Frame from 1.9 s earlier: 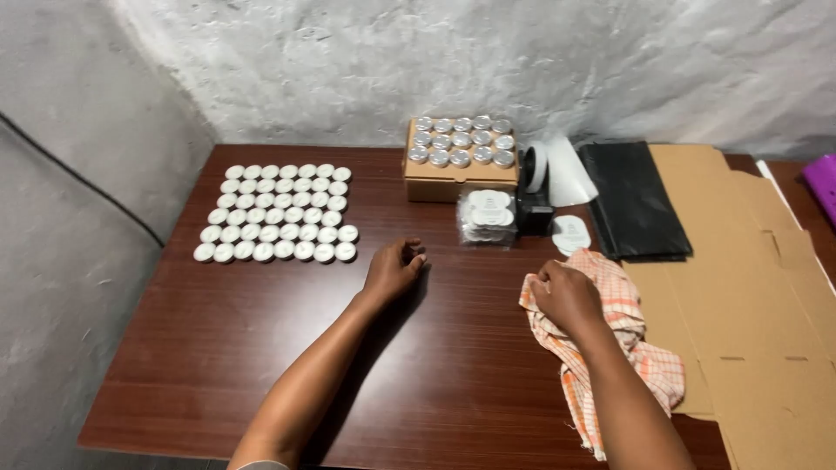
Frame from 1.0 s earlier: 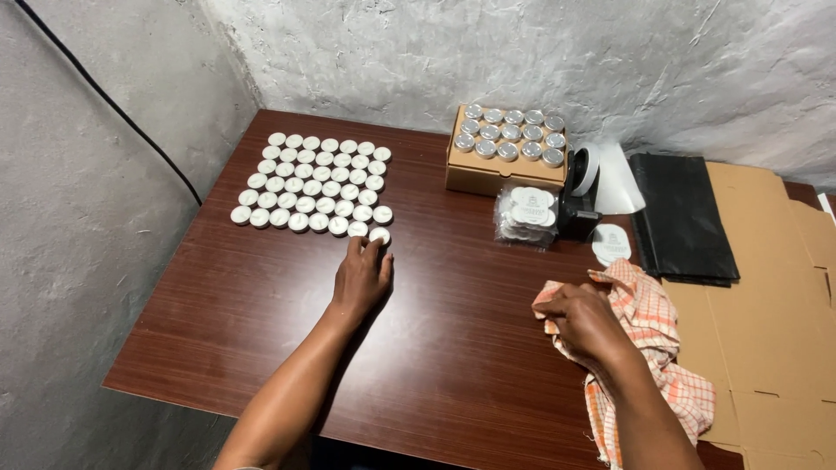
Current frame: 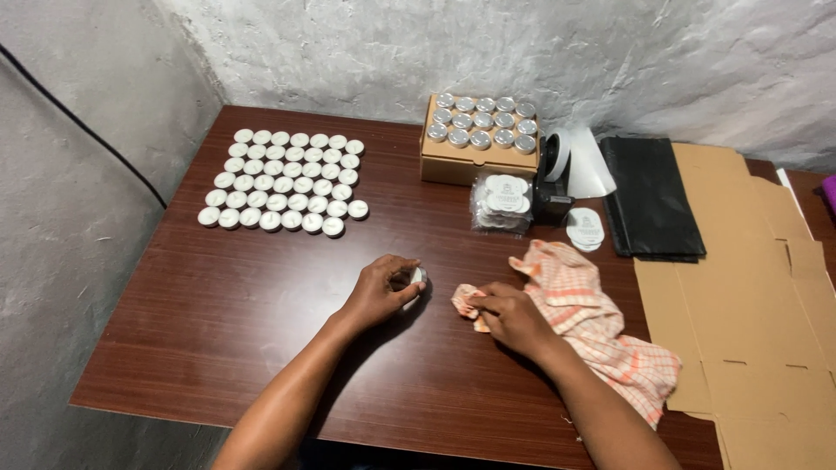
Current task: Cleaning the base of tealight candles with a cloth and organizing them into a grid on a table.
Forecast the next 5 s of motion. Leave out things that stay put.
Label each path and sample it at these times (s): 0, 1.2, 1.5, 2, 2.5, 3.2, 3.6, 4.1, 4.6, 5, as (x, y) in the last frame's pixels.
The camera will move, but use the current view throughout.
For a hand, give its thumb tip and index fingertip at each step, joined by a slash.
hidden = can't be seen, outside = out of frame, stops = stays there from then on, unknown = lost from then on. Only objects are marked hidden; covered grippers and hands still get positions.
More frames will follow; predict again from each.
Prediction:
white tealight candle: (418, 278) (443, 305) (446, 301) (440, 291) (445, 297) (446, 302) (443, 299) (439, 287) (445, 296) (439, 290)
orange and white checked cloth: (587, 322) (572, 319) stops
left hand: (421, 286)/(418, 261) (446, 315)/(452, 286) (442, 317)/(446, 275) (440, 301)/(442, 279) (442, 305)/(442, 281) (442, 313)/(448, 276) (439, 308)/(448, 282) (436, 299)/(437, 275) (442, 310)/(444, 271) (436, 301)/(441, 275)
right hand: (479, 309)/(466, 305) (457, 312)/(450, 301) (459, 304)/(453, 289) (454, 310)/(451, 297) (456, 315)/(448, 302) (463, 302)/(451, 293) (463, 301)/(452, 293) (452, 313)/(446, 298) (461, 304)/(449, 285) (457, 307)/(453, 285)

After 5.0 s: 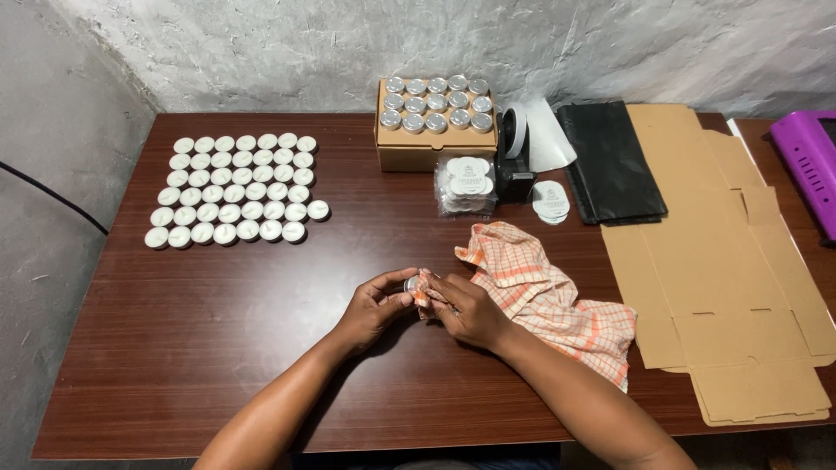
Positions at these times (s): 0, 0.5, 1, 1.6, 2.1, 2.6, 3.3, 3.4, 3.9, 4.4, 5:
white tealight candle: (411, 285) (413, 284) (419, 295) (421, 303) (419, 294) (414, 282) (420, 239) (422, 236) stops
orange and white checked cloth: (545, 296) (544, 298) (544, 296) (545, 297) (546, 297) (550, 297) (566, 299) stops
left hand: (410, 298)/(412, 269) (415, 299)/(409, 275) (417, 302)/(417, 277) (420, 312)/(428, 287) (416, 309)/(419, 273) (410, 295)/(408, 265) (426, 251)/(412, 217) (427, 247)/(413, 214) (433, 248)/(423, 213) (434, 250)/(423, 217) (394, 258)/(382, 226)
right hand: (431, 301)/(425, 278) (431, 302)/(426, 290) (432, 303)/(416, 289) (434, 307)/(424, 294) (433, 303)/(428, 286) (439, 296)/(436, 286) (468, 279)/(474, 270) (476, 275)/(481, 269) stops

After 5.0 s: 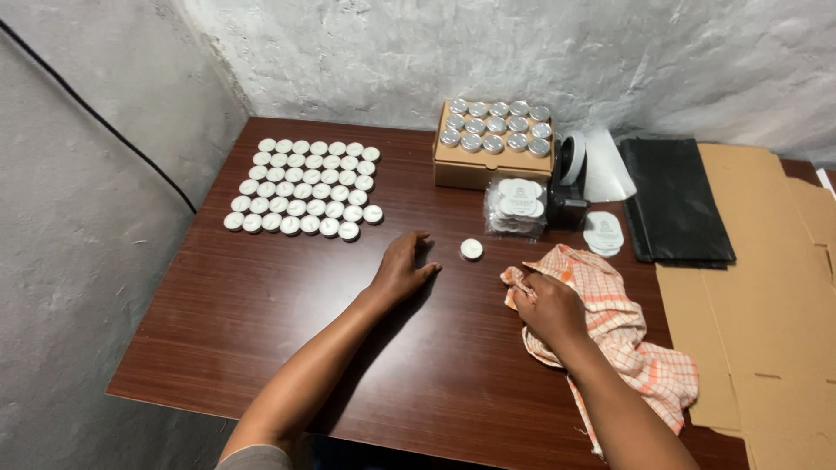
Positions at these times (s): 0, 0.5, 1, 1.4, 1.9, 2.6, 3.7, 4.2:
white tealight candle: (349, 231) (348, 230) (348, 228) (348, 228) (370, 238) (443, 268) (467, 297) (468, 301)
orange and white checked cloth: (610, 333) (607, 327) (600, 310) (601, 311) (606, 325) (606, 330) (597, 323) (596, 324)
left hand: (436, 267)/(428, 235) (361, 241)/(344, 223) (358, 235)/(342, 220) (356, 234)/(346, 227) (379, 245)/(364, 227) (443, 281)/(436, 256) (469, 305)/(470, 282) (469, 309)/(474, 283)
right hand: (516, 295)/(524, 288) (518, 294)/(527, 287) (517, 289)/(533, 299) (518, 290)/(530, 297) (516, 292)/(519, 283) (483, 305)/(486, 300) (481, 307)/(471, 295) (479, 308)/(468, 298)

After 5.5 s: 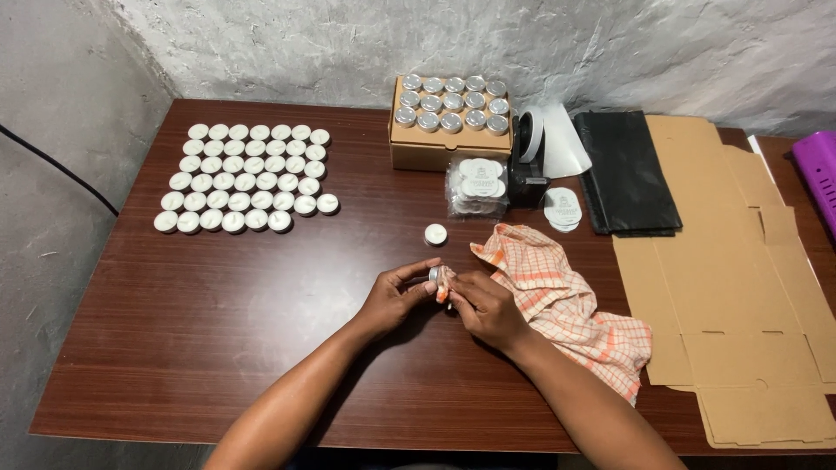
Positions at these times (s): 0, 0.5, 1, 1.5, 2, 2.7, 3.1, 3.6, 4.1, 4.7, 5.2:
white tealight candle: (435, 274) (439, 281) (435, 275) (439, 279) (434, 274) (436, 292) (440, 295) (439, 280) (442, 276) (441, 296) (443, 293)
left hand: (433, 284)/(436, 257) (440, 292)/(443, 263) (436, 285)/(436, 258) (439, 288)/(439, 262) (433, 282)/(432, 257) (438, 299)/(440, 268) (436, 305)/(443, 263) (436, 286)/(444, 261) (443, 287)/(439, 264) (446, 300)/(445, 277) (440, 304)/(445, 264)

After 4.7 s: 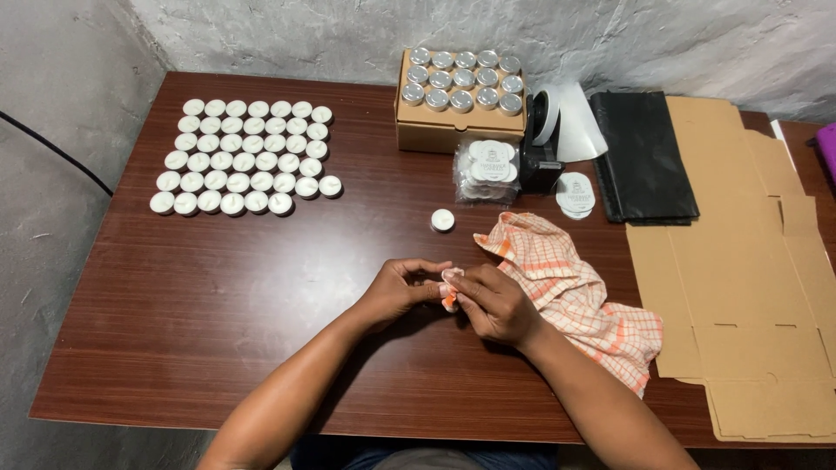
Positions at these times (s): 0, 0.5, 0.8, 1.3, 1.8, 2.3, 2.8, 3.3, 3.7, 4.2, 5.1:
white tealight candle: (445, 283) (448, 281) (446, 273) (447, 262) (446, 263) (449, 281) (450, 275) (443, 265) (444, 265) (447, 266) (448, 276)
left hand: (450, 287)/(450, 263) (445, 292)/(450, 251) (445, 283)/(452, 254) (447, 275)/(443, 246) (446, 273)/(441, 246) (452, 288)/(452, 269) (447, 286)/(452, 251) (443, 275)/(446, 245) (448, 276)/(445, 247) stops
right hand: (457, 292)/(445, 275) (464, 280)/(454, 266) (465, 277)/(456, 266) (461, 277)/(455, 266) (456, 283)/(450, 271) (461, 286)/(451, 272) (467, 276)/(455, 267) (465, 275)/(454, 264) (458, 281)/(456, 276) (455, 282)/(452, 276) (462, 277)/(454, 269)

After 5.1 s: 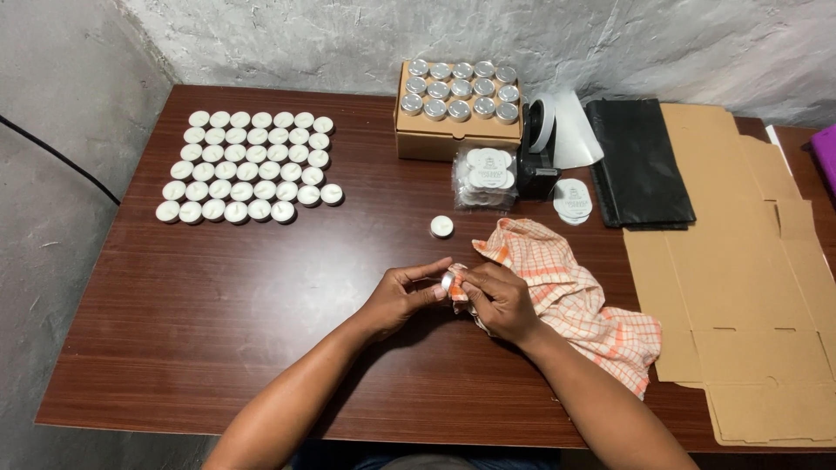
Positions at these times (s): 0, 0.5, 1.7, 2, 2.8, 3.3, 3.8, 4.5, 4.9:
white tealight candle: (447, 281) (442, 274) (415, 223) stops
white tealight candle: (282, 211) (282, 211) (282, 211) (282, 211) (282, 211) (282, 211) (282, 211) (283, 211) (298, 225)
orange and white checked cloth: (568, 302) (569, 301) (575, 300) (575, 299) (573, 302) (561, 296) (545, 277) (539, 271) (556, 286)
left hand: (446, 291)/(447, 257) (445, 285)/(443, 258) (418, 236)/(413, 205) (418, 235)/(414, 206) (416, 242)/(411, 210) (363, 246)/(354, 217) (300, 224)/(279, 201) (295, 218)/(279, 205) (308, 230)/(291, 221)

